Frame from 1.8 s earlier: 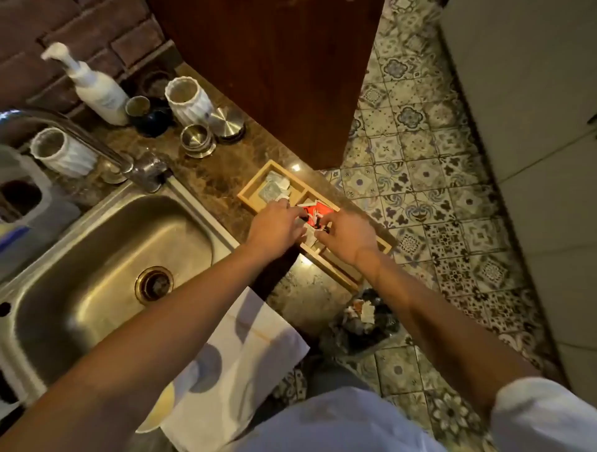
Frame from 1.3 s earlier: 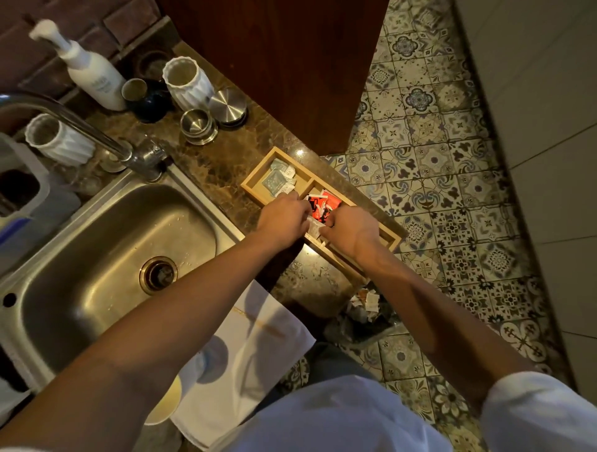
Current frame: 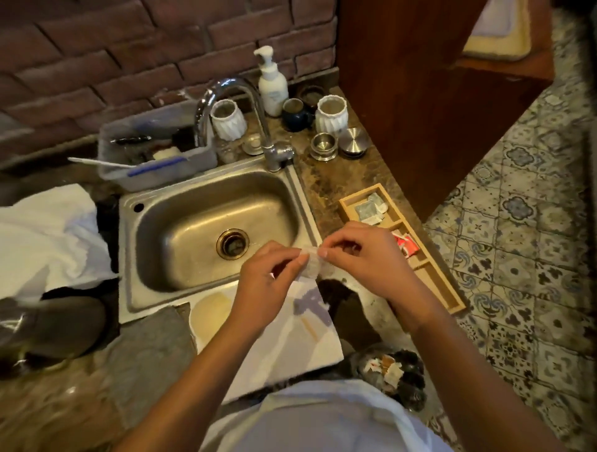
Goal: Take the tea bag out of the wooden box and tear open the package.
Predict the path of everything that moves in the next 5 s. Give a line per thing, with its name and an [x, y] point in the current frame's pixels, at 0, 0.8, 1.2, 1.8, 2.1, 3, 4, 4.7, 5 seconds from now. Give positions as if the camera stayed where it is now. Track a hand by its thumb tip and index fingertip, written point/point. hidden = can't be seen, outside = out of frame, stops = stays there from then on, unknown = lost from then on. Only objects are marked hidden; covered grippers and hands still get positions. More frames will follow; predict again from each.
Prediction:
small orange and white tea packet: [311, 264] [178, 346] [144, 341] [137, 282] [149, 276] [134, 295] [148, 294] [147, 287] [149, 279]
left hand: [303, 258]/[310, 256] [154, 328]/[178, 333] [130, 317]/[140, 325] [126, 261]/[141, 265] [139, 258]/[152, 260] [130, 263]/[160, 277] [137, 284]/[149, 286] [136, 272]/[146, 279] [134, 276]/[145, 277]
right hand: [322, 250]/[319, 247] [183, 318]/[178, 323] [144, 317]/[147, 323] [146, 261]/[140, 267] [146, 252]/[156, 259] [137, 274]/[123, 262] [148, 278]/[147, 277] [146, 267]/[143, 280] [155, 262]/[144, 279]

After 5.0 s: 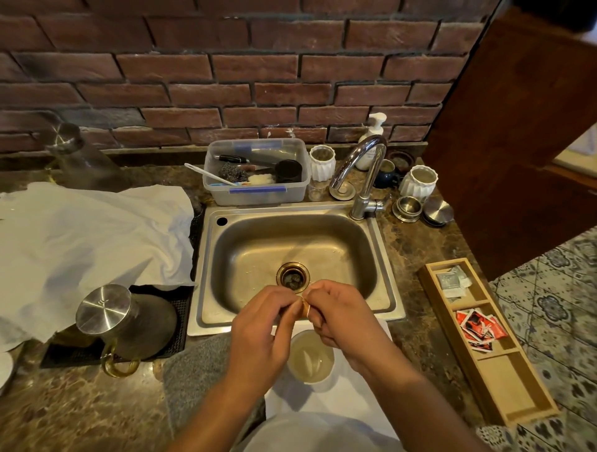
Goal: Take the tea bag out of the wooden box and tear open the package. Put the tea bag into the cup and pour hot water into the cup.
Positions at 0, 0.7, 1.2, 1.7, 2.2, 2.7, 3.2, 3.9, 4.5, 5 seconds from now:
small orange and white tea packet: [305, 308] [299, 316] [299, 314] [288, 307] [286, 310] [291, 307] [291, 299] [289, 305] [316, 335] [378, 339]
narrow orange wrapper strip: hidden hidden hidden [297, 283] [296, 291] [299, 289] [314, 278] [346, 291] [409, 346] [452, 367]
left hand: [295, 302]/[300, 305] [304, 314]/[310, 311] [298, 305]/[301, 306] [294, 299]/[298, 299] [301, 306]/[305, 308] [301, 304]/[303, 303] [300, 296]/[303, 295] [299, 303]/[301, 292] [323, 327]/[327, 324] [385, 339]/[389, 331]
right hand: [306, 291]/[303, 307] [303, 301]/[308, 309] [303, 292]/[301, 304] [300, 283]/[303, 304] [304, 296]/[308, 309] [307, 296]/[308, 309] [318, 281]/[319, 302] [351, 300]/[347, 304] [412, 356]/[409, 362] [451, 373]/[447, 381]

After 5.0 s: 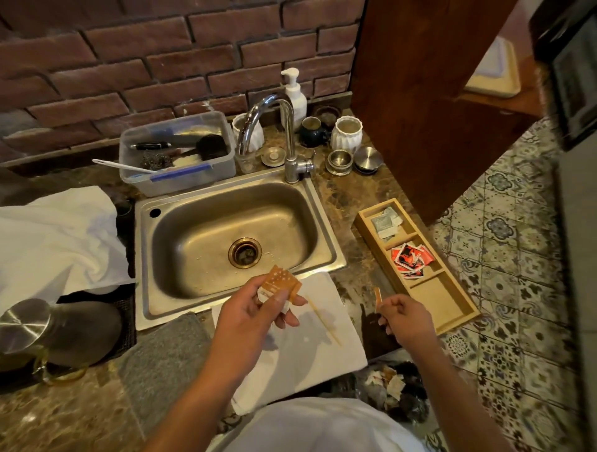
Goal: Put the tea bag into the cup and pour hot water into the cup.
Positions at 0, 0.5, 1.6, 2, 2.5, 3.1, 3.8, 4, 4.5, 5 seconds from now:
small orange and white tea packet: [279, 287] [293, 291] [264, 305] [248, 314] [251, 331] [253, 337] [253, 342] stops
narrow orange wrapper strip: [379, 297] [373, 309] [370, 317] stops
left hand: [283, 286]/[290, 278] [295, 289]/[302, 285] [260, 302]/[265, 299] [242, 314]/[250, 322] [246, 330]/[248, 350] [247, 338]/[246, 364] [249, 343]/[247, 367] [249, 343]/[246, 368] [247, 342]/[245, 367] [245, 338]/[242, 366]
right hand: [384, 303]/[380, 311] [375, 316]/[373, 328] [276, 313]/[272, 311] [256, 305]/[257, 311] [253, 329]/[270, 339] [255, 332]/[267, 345] [255, 335]/[270, 352] [253, 335]/[268, 352] stops

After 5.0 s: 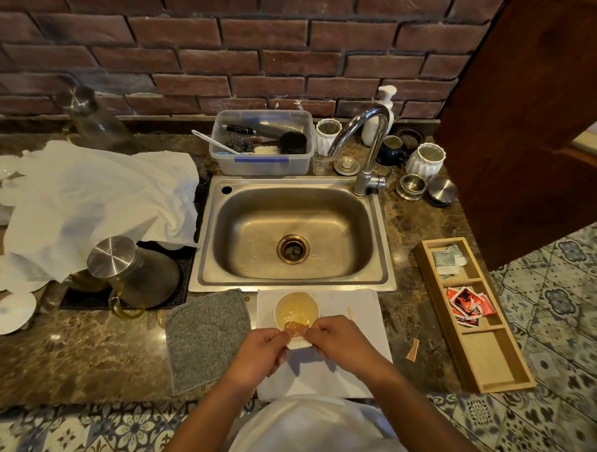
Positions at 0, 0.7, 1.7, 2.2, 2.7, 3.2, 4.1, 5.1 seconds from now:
left hand: [291, 330]/[285, 355] [292, 327]/[291, 351] [294, 333]/[290, 358] [296, 335]/[289, 356] [288, 338]/[286, 358] [289, 333]/[290, 347] [278, 336]/[283, 345] [299, 335]/[300, 350]
right hand: [299, 326]/[310, 347] [306, 321]/[313, 343] [306, 326]/[313, 349] [307, 337]/[311, 353] [301, 335]/[309, 354] [304, 323]/[308, 342] [300, 326]/[305, 347] [311, 325]/[311, 339]

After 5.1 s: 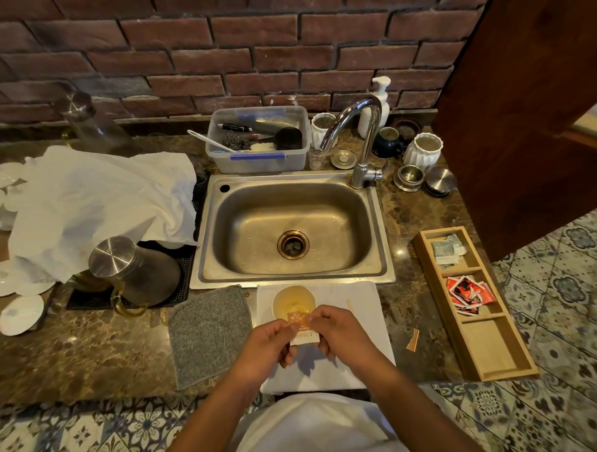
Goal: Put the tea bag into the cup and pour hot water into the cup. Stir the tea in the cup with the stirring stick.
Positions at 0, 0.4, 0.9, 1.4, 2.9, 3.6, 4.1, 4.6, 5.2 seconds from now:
small orange and white tea packet: [302, 327] [336, 320] [407, 343] [415, 351] stops
wooden stirring stick: [350, 304] [350, 304] [350, 304] [350, 304] [350, 304] [352, 315] [353, 299] [330, 281] [310, 282]
left hand: [296, 327]/[296, 342] [326, 323]/[328, 335] [394, 338]/[396, 349] [408, 345]/[398, 360] [296, 306]/[297, 300] [278, 305]/[274, 322] [277, 307]/[275, 328] stops
right hand: [308, 317]/[308, 331] [343, 322]/[344, 334] [410, 348]/[411, 360] [421, 358]/[420, 372] [350, 320]/[362, 314] [356, 325]/[360, 325] [354, 309]/[360, 311] [340, 296]/[330, 291] [327, 305]/[309, 303]

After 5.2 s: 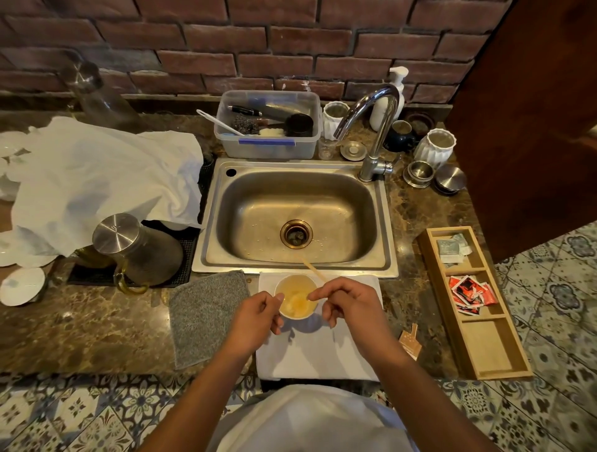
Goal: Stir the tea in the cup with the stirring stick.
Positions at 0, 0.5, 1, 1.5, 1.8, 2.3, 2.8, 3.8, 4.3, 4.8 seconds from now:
wooden stirring stick: [315, 272] [324, 277] [309, 284] [311, 294] [315, 296] [313, 293] [298, 297] [300, 298] [301, 298] hidden
right hand: [332, 296]/[314, 292] [316, 300]/[307, 277] [312, 310]/[303, 291] [319, 289]/[303, 288] [332, 293]/[325, 292] [338, 287]/[335, 294] [308, 286]/[307, 284] [307, 305]/[313, 308] [305, 283]/[309, 281] [296, 303]/[305, 307]

